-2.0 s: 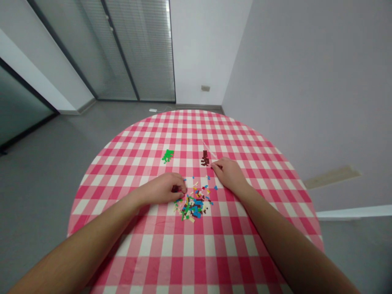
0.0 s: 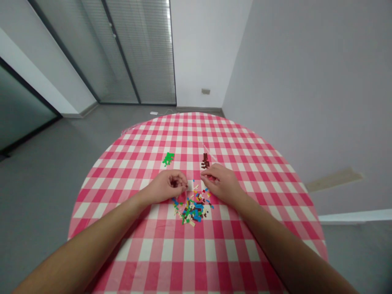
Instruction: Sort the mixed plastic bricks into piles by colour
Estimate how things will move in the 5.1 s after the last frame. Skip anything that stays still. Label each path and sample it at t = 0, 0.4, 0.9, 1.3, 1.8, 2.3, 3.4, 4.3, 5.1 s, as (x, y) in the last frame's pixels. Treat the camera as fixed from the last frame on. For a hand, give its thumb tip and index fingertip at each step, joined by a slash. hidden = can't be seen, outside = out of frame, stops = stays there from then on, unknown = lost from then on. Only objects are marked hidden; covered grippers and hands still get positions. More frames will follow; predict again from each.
small brown brick: (186, 187) (189, 188) (190, 191) (204, 173) (211, 168) (211, 168) (211, 169) (211, 169) hidden
small brown brick: hidden hidden hidden hidden hidden hidden (201, 202) (198, 199) (208, 169)
right hand: (203, 176)/(201, 178) (193, 190)/(189, 190) (193, 191)/(188, 191) (207, 176)/(204, 175) (213, 169)/(212, 170) (214, 169)/(212, 170) (205, 197)/(202, 200) (199, 197)/(198, 200) (211, 173)/(208, 173)

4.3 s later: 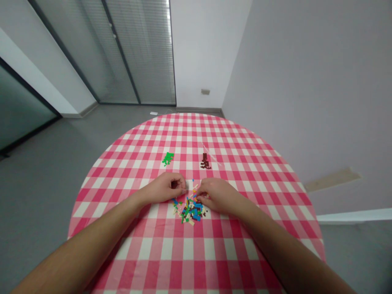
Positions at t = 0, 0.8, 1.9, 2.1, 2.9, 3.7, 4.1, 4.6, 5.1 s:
small brown brick: (197, 198) (208, 169) (213, 165) (213, 165) (210, 165) hidden hidden hidden hidden
small brown brick: hidden hidden hidden hidden hidden hidden (202, 200) (205, 180) (213, 171)
right hand: (198, 196)/(197, 199) (211, 173)/(207, 173) (215, 165)/(214, 168) (216, 164)/(214, 168) (213, 165)/(212, 167) (209, 197)/(205, 203) (209, 198)/(201, 205) (210, 181)/(204, 183) (218, 172)/(212, 174)

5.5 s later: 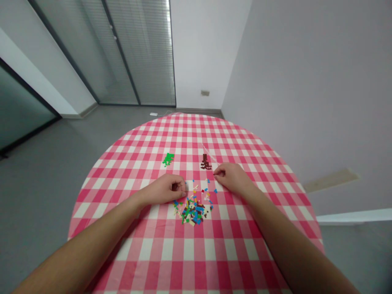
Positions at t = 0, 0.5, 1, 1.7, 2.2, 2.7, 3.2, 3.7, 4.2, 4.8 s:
right hand: (219, 175)/(214, 177) (217, 175)/(215, 179) (218, 169)/(215, 172) (215, 169)/(213, 172) (214, 168)/(212, 170) (206, 200)/(199, 205) (198, 200)/(192, 202) unknown

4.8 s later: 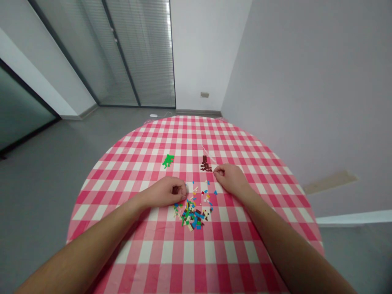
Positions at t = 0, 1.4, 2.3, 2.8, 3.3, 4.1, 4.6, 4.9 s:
small brown brick: hidden hidden hidden hidden hidden (205, 210) (211, 173) (213, 171)
right hand: (217, 172)/(214, 174) (217, 170)/(212, 171) (215, 201)/(208, 207) (218, 208)/(210, 213) (216, 209)/(212, 214) (212, 206)/(207, 213) (214, 173)/(211, 175) (216, 174)/(212, 175)

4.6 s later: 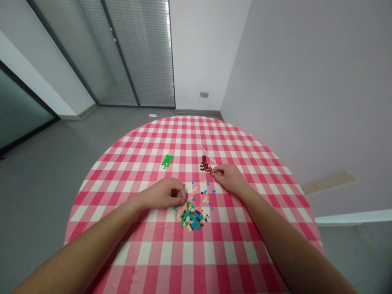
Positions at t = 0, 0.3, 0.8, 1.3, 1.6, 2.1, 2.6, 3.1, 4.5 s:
small brown brick: hidden hidden hidden hidden hidden hidden hidden (201, 215) (214, 169)
right hand: (213, 173)/(210, 174) (215, 174)/(211, 175) (213, 176)/(209, 176) (213, 176)/(208, 176) (209, 179)/(204, 179) (205, 210)/(195, 217) (205, 211)/(196, 214) (207, 214)/(203, 216) (216, 171)/(212, 167)

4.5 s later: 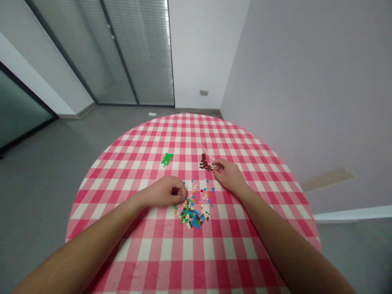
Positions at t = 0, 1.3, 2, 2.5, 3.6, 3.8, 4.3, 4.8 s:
small brown brick: hidden hidden hidden hidden (192, 217) (192, 218) (202, 193) (214, 168)
left hand: (180, 199)/(182, 202) (184, 210)/(189, 209) (183, 216)/(184, 217) (184, 215)/(186, 216) (185, 215)/(187, 217) (186, 214)/(187, 217) (185, 214)/(187, 216) (186, 209)/(188, 214)
right hand: (215, 169)/(211, 165) (216, 168)/(211, 165) (204, 219)/(196, 223) (201, 214)/(196, 217) (195, 216)/(199, 219) (197, 219)/(200, 221) (208, 197)/(205, 198) (215, 166)/(214, 170)

